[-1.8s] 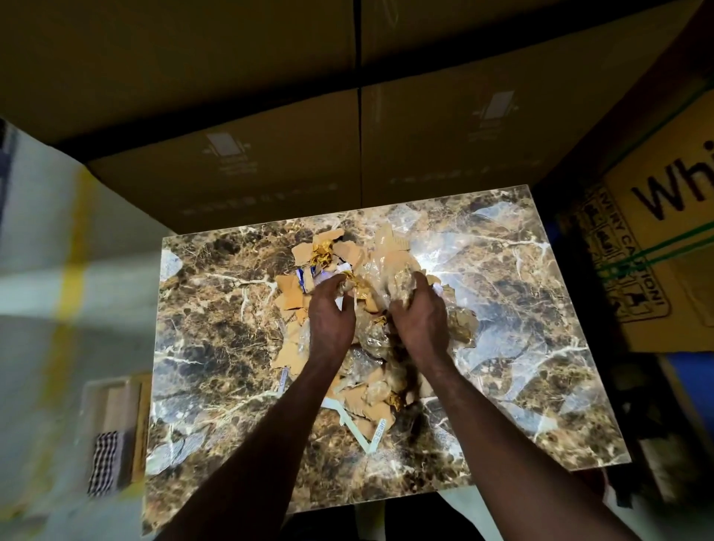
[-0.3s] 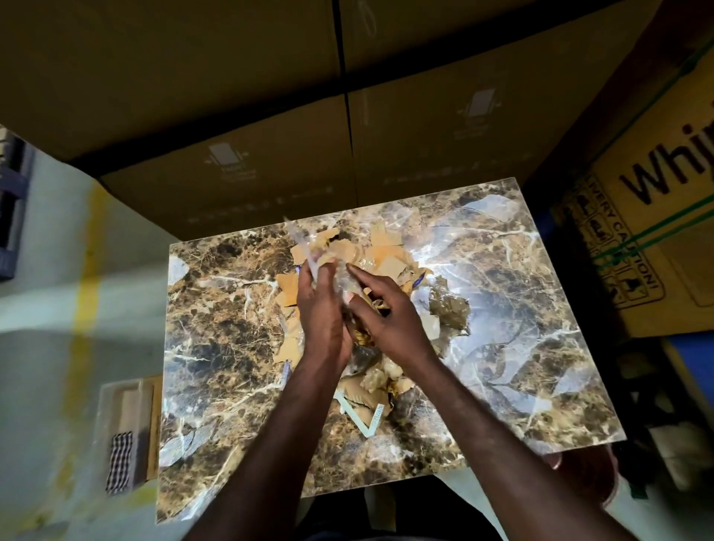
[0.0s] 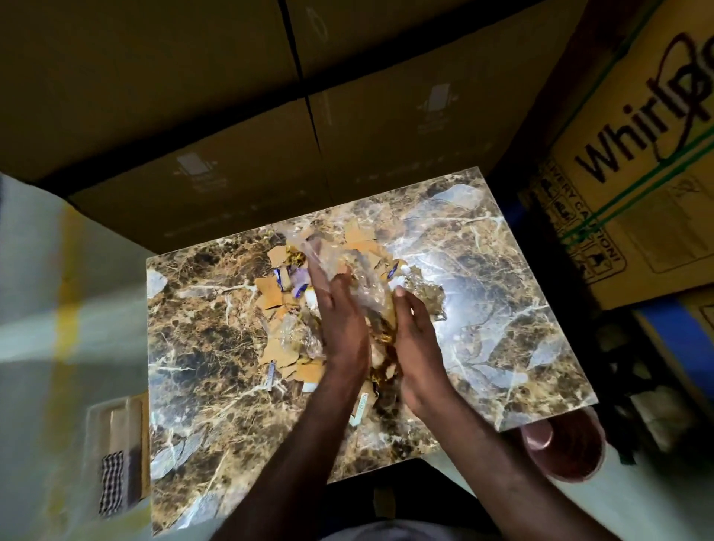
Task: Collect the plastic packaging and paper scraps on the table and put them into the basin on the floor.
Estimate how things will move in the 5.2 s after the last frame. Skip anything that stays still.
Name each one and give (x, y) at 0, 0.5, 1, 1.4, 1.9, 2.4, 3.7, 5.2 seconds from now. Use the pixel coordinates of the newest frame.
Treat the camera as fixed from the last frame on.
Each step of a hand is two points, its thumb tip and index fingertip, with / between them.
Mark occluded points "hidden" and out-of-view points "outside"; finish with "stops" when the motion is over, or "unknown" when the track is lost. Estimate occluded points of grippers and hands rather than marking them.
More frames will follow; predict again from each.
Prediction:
clear plastic wrap bundle with yellow tape: (365, 288) (517, 336) (696, 462) (694, 501) (586, 449) (569, 441) hidden hidden
crumpled clear plastic and tan scraps: (327, 341) (327, 341) (327, 341) (327, 341) (327, 341) (327, 341) (327, 341) (319, 319)
left hand: (338, 271)/(344, 253) (486, 325)/(506, 286) (677, 450)/(692, 463) (692, 497)/(676, 481) (580, 433)/(569, 433) (555, 426)/(552, 437) (468, 404)/(473, 402) (326, 322)/(307, 338)
right hand: (401, 285)/(392, 286) (566, 351)/(547, 333) outside/(709, 476) outside (610, 458)/(607, 457) (588, 465)/(579, 466) (471, 405)/(471, 396) (323, 342)/(317, 330)

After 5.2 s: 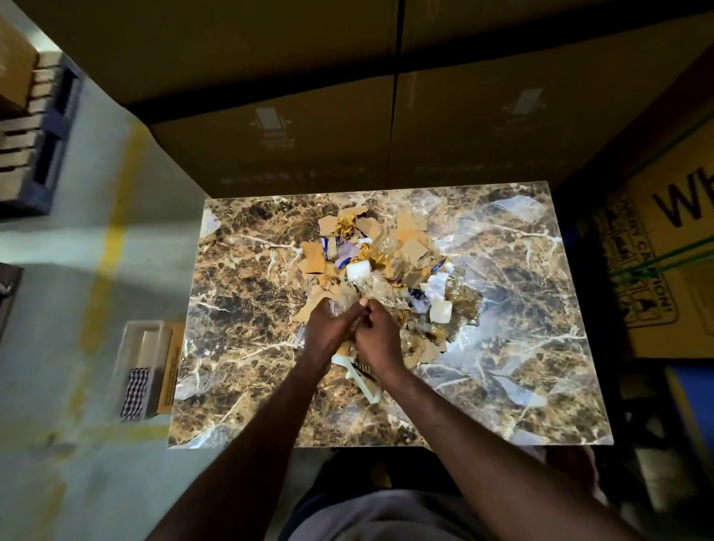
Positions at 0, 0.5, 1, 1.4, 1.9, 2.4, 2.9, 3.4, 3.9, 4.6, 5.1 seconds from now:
crumpled clear plastic and tan scraps: (359, 294) (369, 312) (363, 300) (373, 297) (378, 297) (431, 316) (616, 428) (621, 499) (558, 469) (542, 461) (542, 461)
left hand: (368, 298)/(343, 310) (362, 312)/(339, 300) (348, 302)/(331, 305) (349, 294)/(343, 292) (361, 285)/(374, 283) (421, 313)/(411, 304) (669, 452)/(644, 426) (670, 505)/(660, 495) (573, 472)/(579, 457) (614, 491)/(609, 479) (686, 485)/outside
right hand: (359, 317)/(355, 305) (407, 333)/(409, 311) (394, 308)/(383, 277) (409, 293)/(403, 279) (403, 290)/(396, 279) (478, 323)/(455, 300) outside/(681, 443) outside/(690, 522) (606, 491)/(604, 479) (608, 485)/(609, 477) (710, 478)/(698, 464)

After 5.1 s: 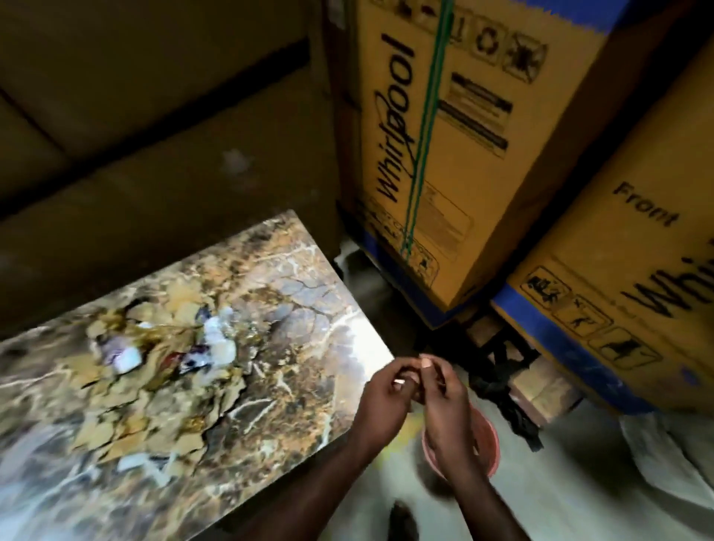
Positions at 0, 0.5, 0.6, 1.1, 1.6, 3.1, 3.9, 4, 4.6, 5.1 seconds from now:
bunch of tape, paper and blue-white wrapper scraps: hidden hidden hidden (175, 401) (180, 383) (132, 368) (267, 352) (294, 355) (471, 386) (513, 427)
left hand: (412, 380)/(425, 369) (143, 401)/(158, 395) (113, 414)/(124, 406) (165, 427)/(149, 395) (190, 412)/(180, 381) (114, 366)/(128, 358) (251, 349)/(273, 337) (276, 353)/(297, 340) (452, 377)/(467, 361) (513, 415)/(508, 401)
right hand: (425, 364)/(417, 359) (166, 375)/(163, 378) (151, 379)/(147, 381) (215, 386)/(210, 372) (198, 379)/(184, 343) (142, 336)/(154, 341) (264, 345)/(275, 348) (291, 348)/(301, 350) (485, 391)/(487, 380) (521, 434)/(530, 439)

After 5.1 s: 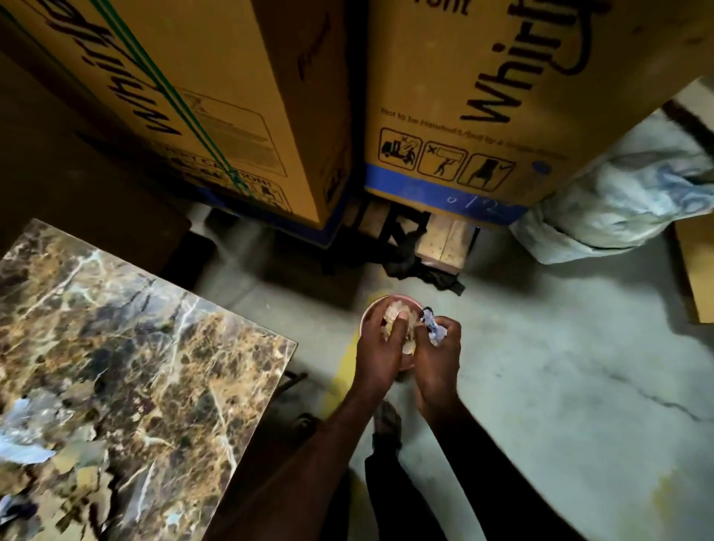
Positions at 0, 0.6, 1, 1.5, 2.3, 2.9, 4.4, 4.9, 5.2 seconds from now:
bunch of tape, paper and blue-white wrapper scraps: (409, 323) (399, 330) (395, 335) hidden hidden hidden hidden hidden hidden
crumpled brownish film with white-blue wrapper: (46, 425) (46, 425) (46, 425) (46, 425) (46, 425) (34, 421) (84, 508) (55, 505) (50, 499)
left hand: (404, 313)/(397, 300) (386, 318)/(388, 320) (381, 331)/(382, 333) (364, 299)/(366, 292) outside outside outside outside outside
right hand: (421, 323)/(431, 322) (407, 326)/(415, 324) (413, 334)/(412, 336) (373, 310)/(367, 303) (12, 502)/outside (20, 452)/(20, 400) (83, 453)/(105, 432) (80, 433)/(69, 438) (80, 414)/(68, 427)

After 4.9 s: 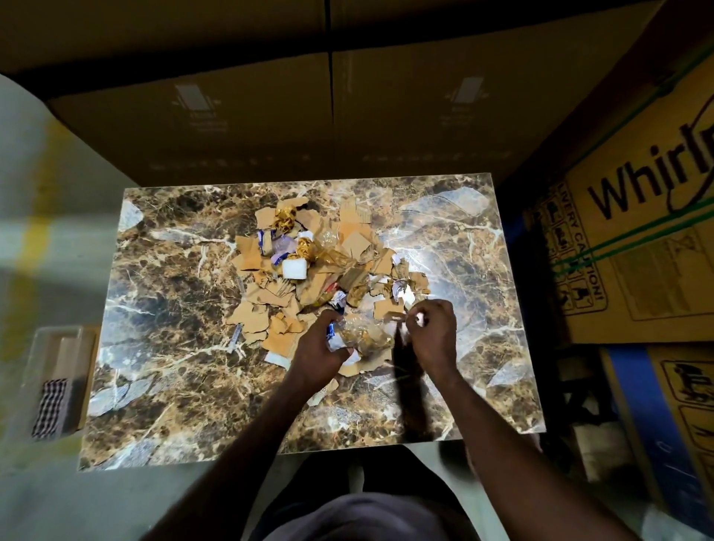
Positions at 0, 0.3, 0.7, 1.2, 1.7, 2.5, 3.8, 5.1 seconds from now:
crumpled brownish film with white-blue wrapper: (364, 335) (363, 328) (365, 318) (352, 319) (347, 308) (353, 310) (531, 474) (494, 456)
left hand: (352, 348)/(343, 320) (348, 344)/(340, 311) (348, 338)/(338, 304) (344, 330)/(343, 301) (337, 322)/(318, 288) (344, 299)/(341, 283) (533, 467)/(528, 453) (584, 449)/(604, 443)
right hand: (411, 321)/(409, 319) (416, 309)/(415, 313) (413, 314)/(411, 314) (372, 304)/(348, 314) (351, 299)/(367, 284) (364, 299)/(366, 301) (548, 473)/(549, 471) (588, 434)/(591, 428)

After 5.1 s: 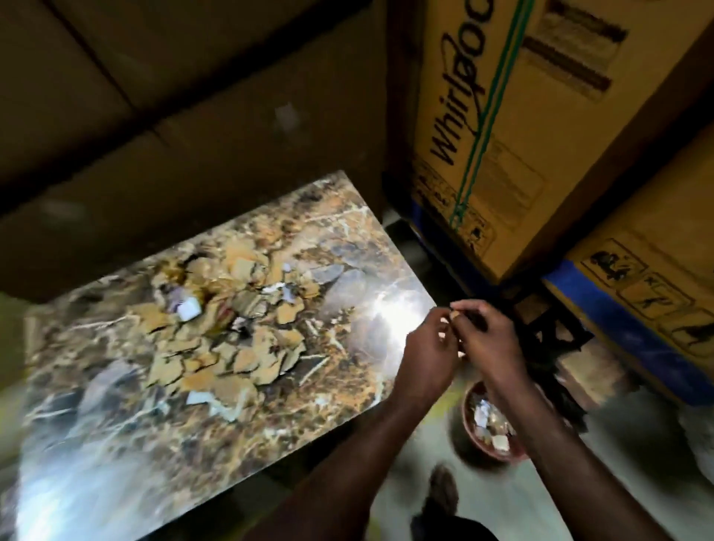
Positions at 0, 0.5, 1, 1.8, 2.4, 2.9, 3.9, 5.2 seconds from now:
wad of brown tape and cardboard scraps: (210, 288) (210, 288) (210, 288) (197, 302) (162, 326) (146, 341) (224, 363) (397, 324)
left hand: (449, 328)/(461, 316) (198, 334)/(204, 326) (186, 328)/(178, 328) (200, 302)/(205, 302) (158, 341)/(158, 347) (120, 338)/(135, 343) (202, 339)/(216, 347) (388, 300)/(411, 318)
right hand: (456, 318)/(450, 310) (235, 311)/(221, 307) (231, 288)/(216, 285) (205, 299)/(208, 305) (175, 299)/(170, 291) (149, 338)/(157, 328) (240, 340)/(235, 333) (404, 328)/(410, 313)

